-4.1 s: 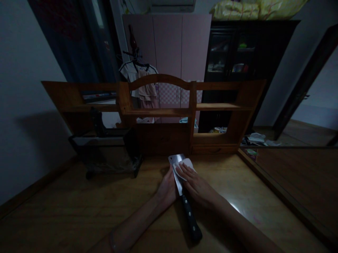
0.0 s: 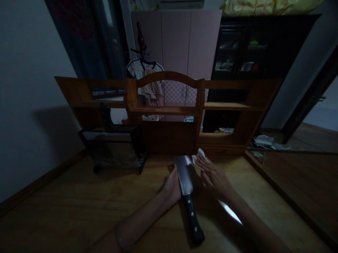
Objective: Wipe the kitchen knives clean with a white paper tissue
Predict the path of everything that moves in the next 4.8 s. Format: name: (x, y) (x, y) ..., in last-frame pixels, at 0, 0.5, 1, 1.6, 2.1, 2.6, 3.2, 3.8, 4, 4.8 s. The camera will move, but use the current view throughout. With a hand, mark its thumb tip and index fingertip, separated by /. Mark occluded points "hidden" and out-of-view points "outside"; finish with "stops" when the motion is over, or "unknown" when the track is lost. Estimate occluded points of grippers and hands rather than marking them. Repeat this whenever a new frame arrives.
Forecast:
white paper tissue: (200, 160) (196, 162) (196, 166) (196, 172) (199, 159) (194, 173) (197, 169) (196, 171) (195, 171) (186, 172)
right hand: (202, 173)/(194, 161) (199, 173)/(192, 161) (201, 173)/(193, 166) (202, 173)/(200, 182) (203, 168)/(196, 157) (200, 171)/(195, 177) (204, 167)/(201, 176) (202, 169)/(196, 174) (201, 170)/(193, 171) (193, 180)/(184, 172)

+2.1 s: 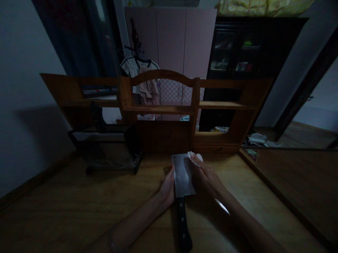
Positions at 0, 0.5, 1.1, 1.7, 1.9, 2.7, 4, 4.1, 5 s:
white paper tissue: (195, 158) (190, 172) (193, 168) (191, 169) (191, 170) (182, 172) (200, 178) (200, 179) (178, 179)
right hand: (198, 167)/(192, 156) (195, 169)/(191, 176) (199, 166)/(197, 175) (197, 168)/(191, 173) (196, 169)/(189, 170) (188, 179)/(179, 172) unknown

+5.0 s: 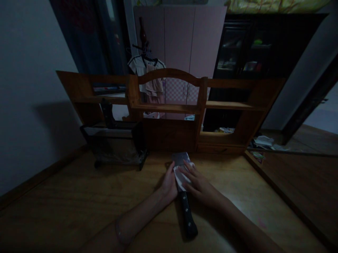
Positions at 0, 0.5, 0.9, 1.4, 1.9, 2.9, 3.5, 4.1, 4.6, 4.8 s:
white paper tissue: (182, 176) (181, 177) (186, 169) (189, 168) (182, 170) (189, 168) (183, 179) (187, 170) (185, 175) (187, 169)
left hand: (176, 162)/(188, 164) (177, 163)/(187, 165) (179, 161)/(191, 161) (179, 163)/(190, 163) (182, 166)/(192, 167) (181, 163)/(193, 162) stops
right hand: (186, 185)/(181, 168) (184, 186)/(180, 171) (190, 176)/(186, 162) (192, 173)/(189, 161) (188, 178)/(184, 162) (193, 176)/(191, 162) (190, 184)/(183, 171) (190, 178)/(188, 163) (193, 184)/(182, 172) (193, 176)/(188, 163)

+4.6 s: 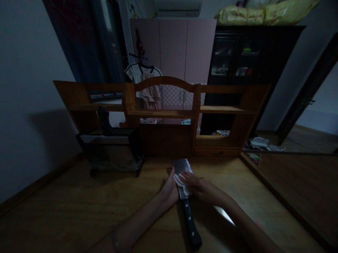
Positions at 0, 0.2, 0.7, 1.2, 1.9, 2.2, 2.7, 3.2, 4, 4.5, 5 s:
steel cleaver with black handle: (185, 194) (184, 193) (184, 194) (185, 194) (185, 192) (185, 193) (183, 191) (177, 193) (176, 195) (179, 193) (180, 190)
white paper tissue: (182, 180) (184, 173) (183, 174) (182, 183) (181, 183) (184, 186) (190, 186) (196, 179) hidden hidden (175, 172)
left hand: (178, 167)/(190, 171) (178, 167)/(189, 166) (176, 167)/(188, 166) (176, 167)/(188, 171) (171, 166)/(185, 167) (172, 167)/(187, 169) (173, 167)/(186, 169) (174, 167)/(180, 172) (176, 169)/(185, 171) unknown
right hand: (190, 189)/(179, 177) (190, 181)/(185, 168) (186, 182)/(183, 168) (190, 188)/(178, 178) (191, 190)/(177, 186) (193, 192)/(181, 194) (196, 184)/(191, 190) (203, 173)/(199, 180) unknown

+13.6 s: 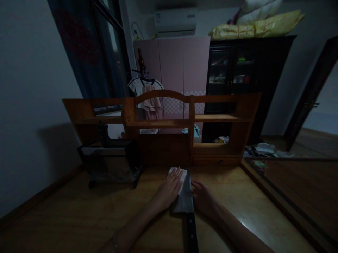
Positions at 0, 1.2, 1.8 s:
steel cleaver with black handle: (186, 206) (184, 217) (184, 218)
white paper tissue: (178, 179) (181, 184) (182, 187)
left hand: (181, 184)/(184, 172) (185, 190)/(189, 177) (188, 194)/(192, 181)
right hand: (191, 180)/(186, 180) (191, 179)/(181, 186) (192, 177)/(180, 182)

